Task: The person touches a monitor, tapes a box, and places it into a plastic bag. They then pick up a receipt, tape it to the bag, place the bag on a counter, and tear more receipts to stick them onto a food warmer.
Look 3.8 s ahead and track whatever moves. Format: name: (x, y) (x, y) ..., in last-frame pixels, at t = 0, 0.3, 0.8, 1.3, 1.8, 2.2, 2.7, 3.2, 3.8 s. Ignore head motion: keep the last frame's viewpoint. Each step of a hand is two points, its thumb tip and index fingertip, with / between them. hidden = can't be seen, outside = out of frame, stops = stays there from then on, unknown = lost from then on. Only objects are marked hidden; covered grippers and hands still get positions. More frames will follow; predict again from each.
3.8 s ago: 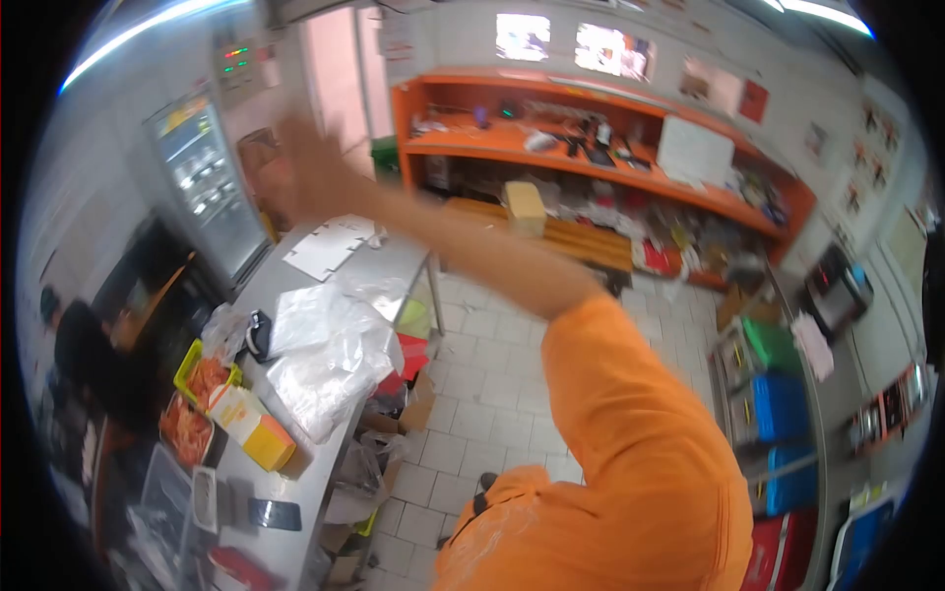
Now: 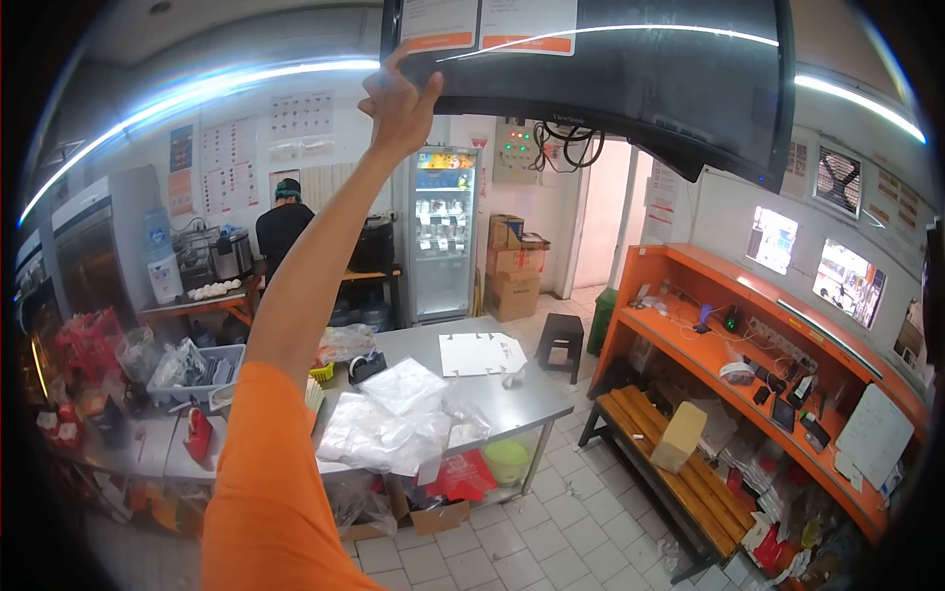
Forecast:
orange and blue Mang Katsu box: hidden hidden (97, 406) (97, 406) (97, 406) (97, 406) (97, 401) (128, 423) (143, 435)

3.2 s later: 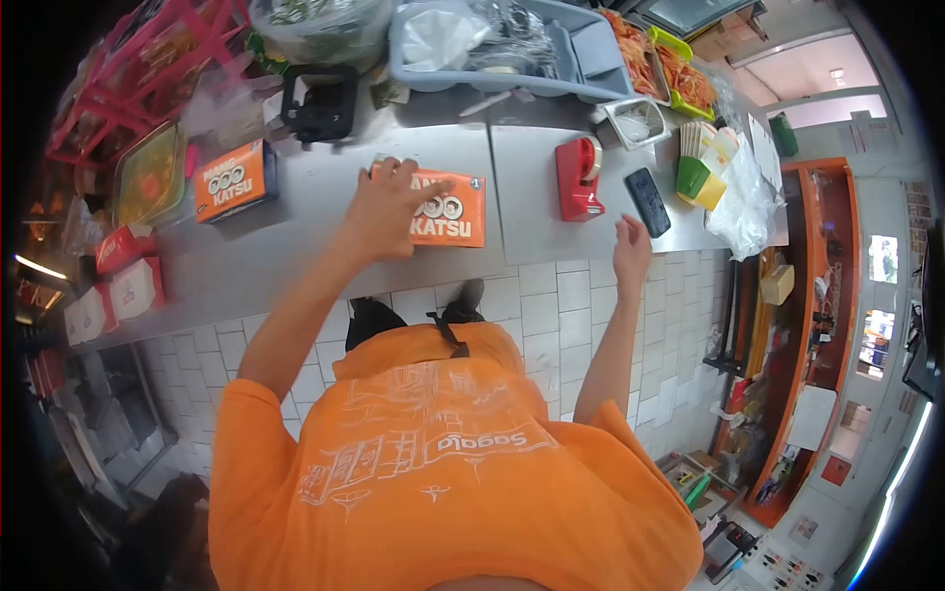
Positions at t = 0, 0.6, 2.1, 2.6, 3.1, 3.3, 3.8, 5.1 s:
orange and blue Mang Katsu box: (433, 210) (490, 223) (471, 220) (481, 218) (479, 215) (474, 215) (469, 214) (454, 215)
left hand: (405, 230)/(445, 185) (496, 247)/(502, 204) (426, 224)/(414, 182) (494, 242)/(502, 197) (492, 238)/(494, 193) (493, 234)/(491, 192) (483, 227)/(482, 185) (706, 252)/(707, 245)
right hand: (621, 217)/(623, 213) (601, 197)/(589, 202) (516, 264)/(524, 275) (587, 177)/(579, 187) (586, 217)/(582, 227) (563, 231)/(557, 238) (489, 242)/(506, 245) (761, 181)/(758, 184)

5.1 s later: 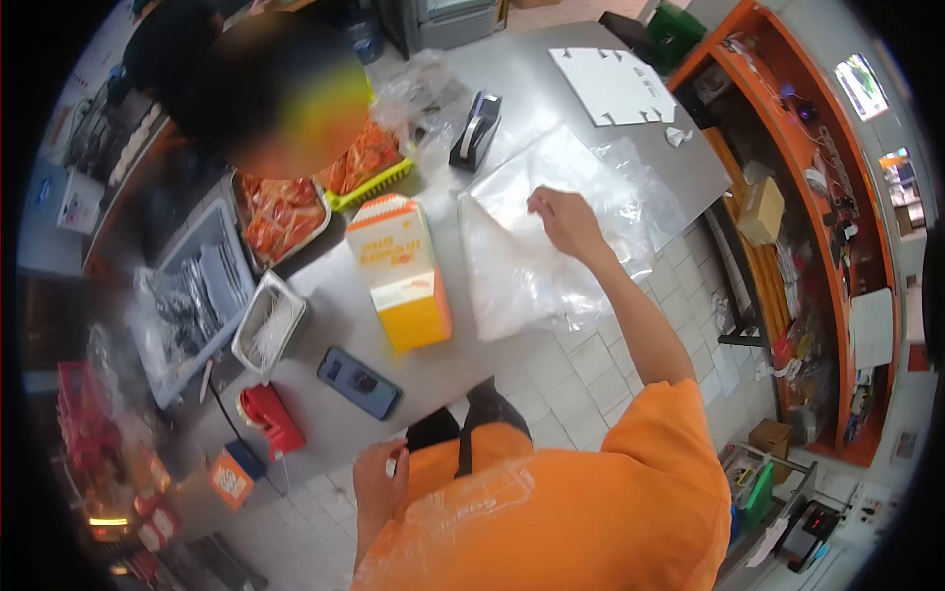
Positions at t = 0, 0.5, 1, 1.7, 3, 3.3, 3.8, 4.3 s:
large clear plastic bag: (532, 222) (537, 249) (488, 442) (420, 517) outside outside (267, 590) outside
left hand: (404, 450)/(402, 440) (394, 454)/(390, 445) (383, 502)/(339, 484) (353, 556)/(377, 515) outside outside outside outside
right hand: (535, 198)/(538, 204) (548, 257)/(545, 248) (467, 426)/(456, 416) (441, 417)/(441, 432) (305, 557)/(319, 553) outside (225, 559)/(223, 562) (307, 567)/(309, 562)

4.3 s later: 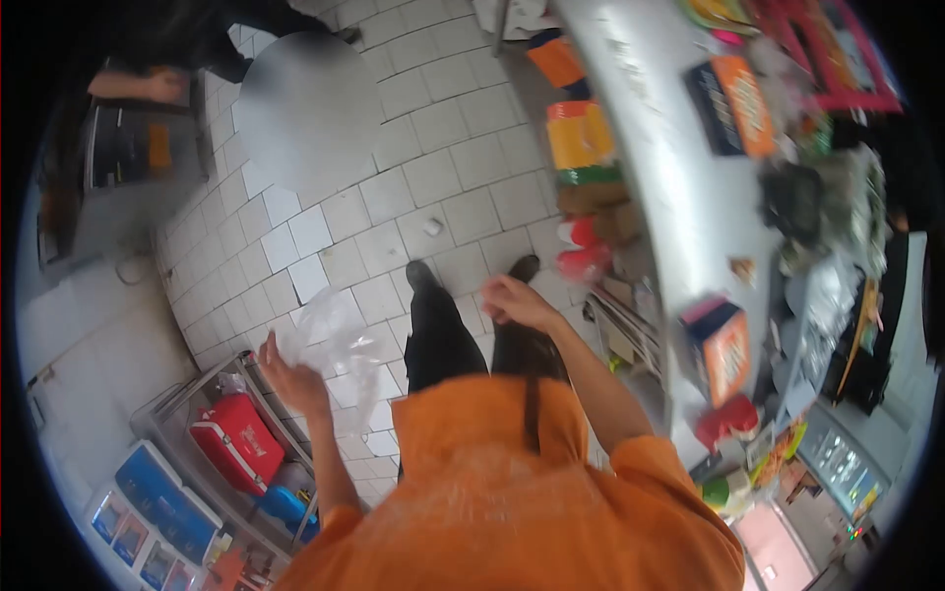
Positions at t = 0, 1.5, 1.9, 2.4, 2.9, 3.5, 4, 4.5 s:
orange and blue Mang Katsu box: (716, 350) (716, 350) (716, 350) (716, 350) (716, 350) (754, 380) (813, 174) (782, 191)
large clear plastic bag: (337, 352) (683, 368) (682, 373) (682, 360) (758, 422) (817, 281) (847, 157) (787, 172)
long white paper receipt: hidden (711, 414) (715, 408) (720, 405) (731, 395) stops
left hand: (293, 363)/(271, 330) (752, 396)/(751, 388) (701, 411)/(735, 402) (699, 411)/(734, 399) (795, 376)/(813, 382) (838, 232)/(844, 215) (773, 116)/(782, 126) (710, 103)/(711, 105)
right hand: (484, 293)/(484, 289) (696, 427)/(677, 422) (686, 426)/(665, 426) (725, 436)/(722, 449) (728, 435)/(765, 438) (777, 412)/(785, 364) (867, 209)/(849, 183) (815, 187)/(796, 173)

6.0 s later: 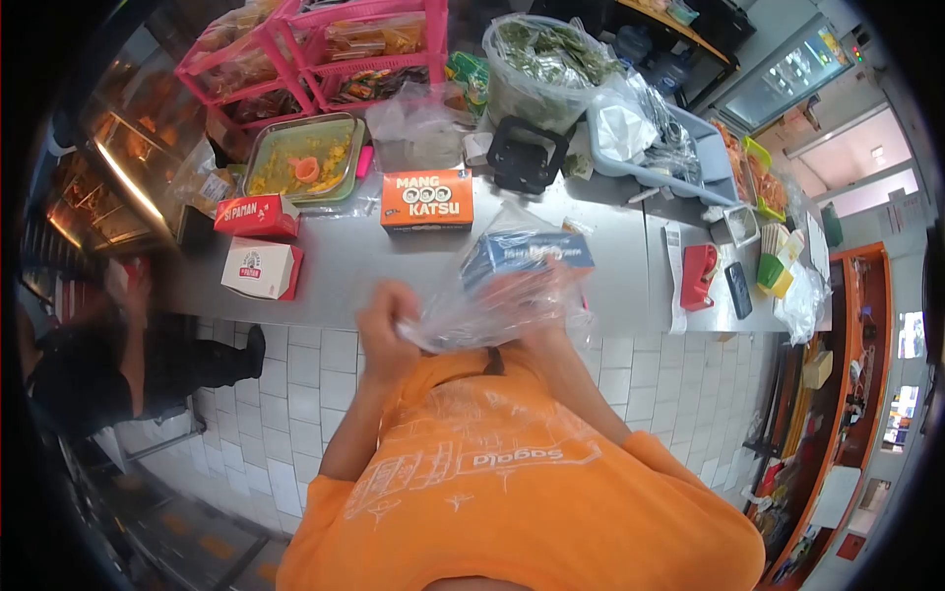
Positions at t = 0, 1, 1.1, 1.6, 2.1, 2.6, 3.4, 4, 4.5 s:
orange and blue Mang Katsu box: (527, 266) (540, 246) (537, 247) (464, 272) (464, 272) hidden hidden hidden hidden
orange and blue Mang Katsu box: (427, 199) (427, 199) (427, 199) (427, 199) (443, 176) (494, 271) (523, 276) stops
large clear plastic bag: (502, 288) (534, 289) (538, 289) (484, 294) (485, 294) (490, 269) (480, 305) (474, 313) (459, 294)
left hand: (423, 304)/(420, 302) (504, 349)/(498, 347) (498, 351)/(494, 349) (408, 253)/(409, 238) (386, 272)/(389, 219) (432, 277)/(414, 183) (494, 261)/(415, 215) (482, 254)/(420, 215) (440, 289)/(423, 233)
right hand: (534, 258)/(513, 263) (565, 239)/(531, 235) (538, 256)/(523, 255) (516, 278)/(526, 272) (439, 184)/(436, 123) (476, 284)/(462, 256) (637, 75)/(640, 68) (714, 79)/(698, 81) (486, 311)/(473, 304)

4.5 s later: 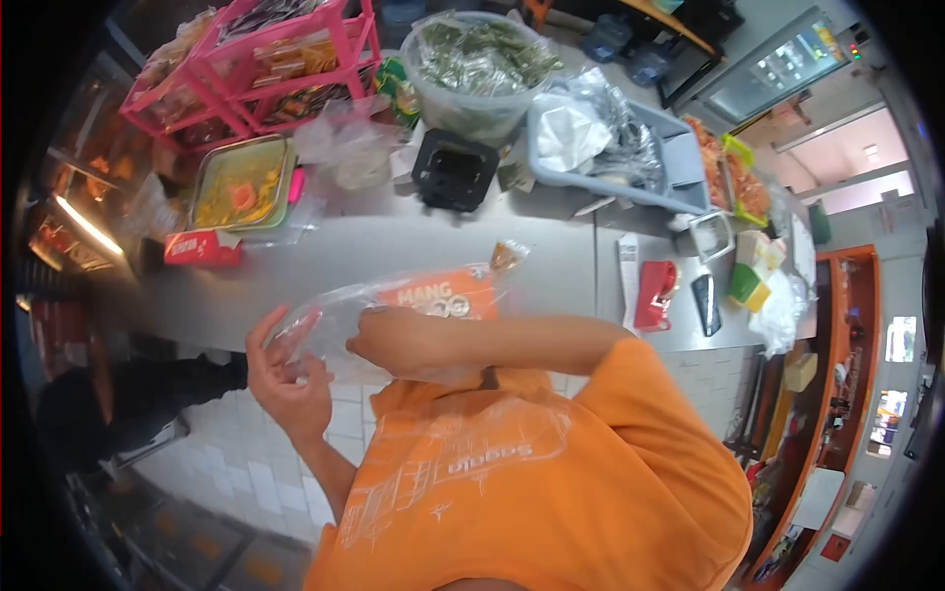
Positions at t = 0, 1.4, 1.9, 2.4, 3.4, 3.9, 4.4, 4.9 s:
large clear plastic bag: (391, 318) (397, 327) (397, 327) (397, 327) (397, 327) (397, 327) (405, 332) (428, 304)
small clear plastic glove: hidden (595, 126) (616, 224) (565, 287) (631, 255) (667, 352) (487, 332) hidden
left hand: (314, 356)/(287, 307) (306, 335)/(265, 296) (599, 223)/(611, 190) (564, 234)/(520, 248) (586, 119)/(586, 119) (576, 138)/(570, 129) (338, 348)/(317, 312) (293, 366)/(272, 327)
right hand: (387, 357)/(376, 349) (608, 100)/(605, 94) (633, 207)/(647, 202) (595, 247)/(597, 239) (648, 278)/(642, 274) (669, 362)/(670, 350) (470, 345)/(463, 328) (411, 365)/(408, 341)

